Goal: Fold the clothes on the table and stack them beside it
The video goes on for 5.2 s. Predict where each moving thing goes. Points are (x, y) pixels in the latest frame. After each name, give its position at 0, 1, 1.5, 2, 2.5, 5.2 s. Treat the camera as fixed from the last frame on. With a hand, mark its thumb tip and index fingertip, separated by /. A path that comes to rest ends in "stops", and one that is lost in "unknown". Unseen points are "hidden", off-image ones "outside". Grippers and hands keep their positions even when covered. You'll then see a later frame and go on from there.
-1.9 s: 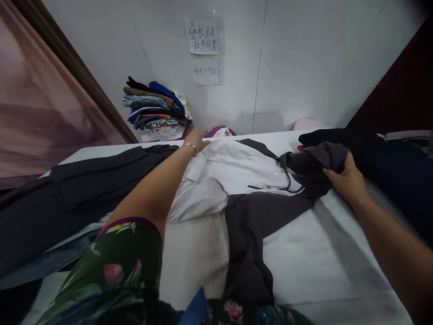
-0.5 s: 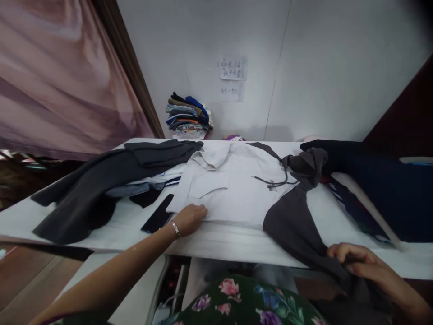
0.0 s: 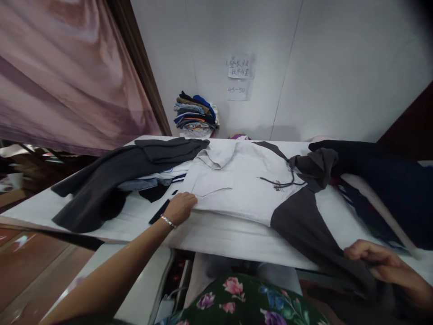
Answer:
left hand: (189, 206)/(195, 208) (201, 190)/(199, 188) (209, 189)/(206, 182) (221, 174)/(217, 162) unknown
right hand: (365, 264)/(351, 255) (316, 188)/(322, 190) (320, 191)/(326, 189) (296, 189)/(295, 191) (288, 196)/(287, 198) unknown

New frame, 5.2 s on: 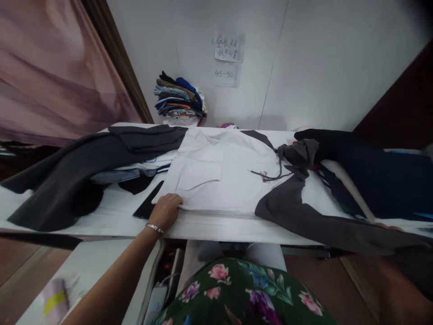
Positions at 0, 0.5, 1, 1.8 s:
left hand: (174, 207)/(182, 206) (166, 199)/(172, 194) (167, 190)/(168, 184) (160, 184)/(165, 180)

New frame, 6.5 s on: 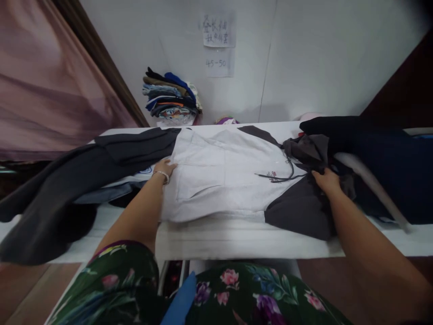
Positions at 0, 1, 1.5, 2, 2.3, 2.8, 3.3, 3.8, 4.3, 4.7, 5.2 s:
left hand: (176, 165)/(171, 163) (177, 221)/(187, 219) (180, 204)/(188, 197) (191, 177)/(187, 179) (178, 165)/(175, 165) (175, 164)/(171, 166) (193, 169)/(187, 160) (199, 179)/(196, 171) (198, 226)/(199, 208) (178, 226)/(190, 209) (165, 227)/(180, 210)

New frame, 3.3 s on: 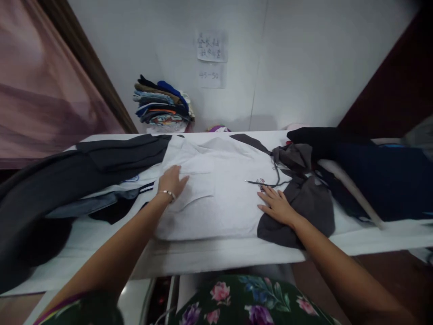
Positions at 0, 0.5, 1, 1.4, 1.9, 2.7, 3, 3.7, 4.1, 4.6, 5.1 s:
white hoodie with dark gray sleeves and hood: (231, 184) (231, 184) (234, 184) (232, 184) (232, 185) (232, 179) (230, 176) (227, 172) (230, 169) (236, 181) (236, 181)
left hand: (186, 177)/(180, 168) (192, 187)/(189, 179) (190, 237)/(191, 217) (168, 238)/(182, 220) (154, 240)/(171, 220) (150, 197)/(146, 196) unknown
right hand: (260, 206)/(258, 194) (306, 197)/(303, 188) (326, 207)/(330, 197) (324, 210)/(335, 199) (346, 218)/(358, 203) (350, 142)/(361, 122) unknown

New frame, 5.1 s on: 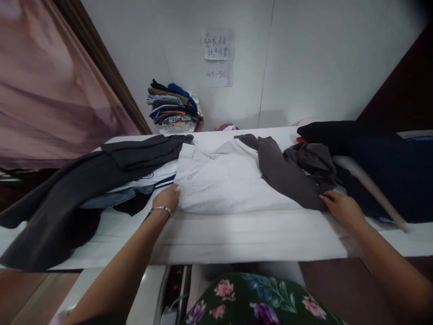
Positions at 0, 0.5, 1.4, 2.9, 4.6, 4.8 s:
left hand: (178, 192)/(177, 187) (205, 199)/(201, 187) (203, 189)/(199, 182) (267, 123)/(268, 122) (201, 189)/(198, 178) (206, 183)/(203, 172)
right hand: (321, 197)/(321, 197) (287, 204)/(286, 190) (295, 195)/(293, 181) (282, 198)/(281, 185) (315, 203)/(309, 196) (315, 193)/(307, 191)

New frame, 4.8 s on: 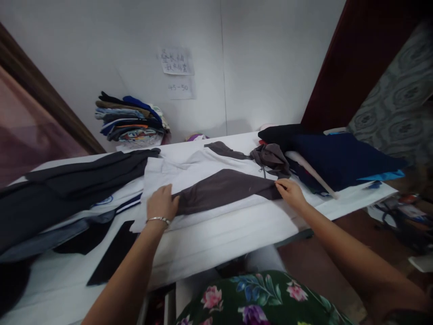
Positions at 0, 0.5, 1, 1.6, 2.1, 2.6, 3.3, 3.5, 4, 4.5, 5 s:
left hand: (179, 195)/(174, 185) (206, 198)/(201, 188) (206, 198)/(201, 187) (200, 197)/(190, 189) (201, 198)/(192, 190) (183, 195)/(171, 191) (199, 186)/(192, 181) (199, 186)/(192, 181) unknown
right hand: (276, 184)/(271, 184) (244, 188)/(243, 178) (234, 189)/(234, 178) (235, 189)/(235, 179) (221, 189)/(221, 180) (223, 190)/(222, 181) (224, 158)/(222, 157) (219, 148)/(217, 149) (216, 147)/(216, 147) (220, 142)/(222, 149) (222, 132)/(220, 135)

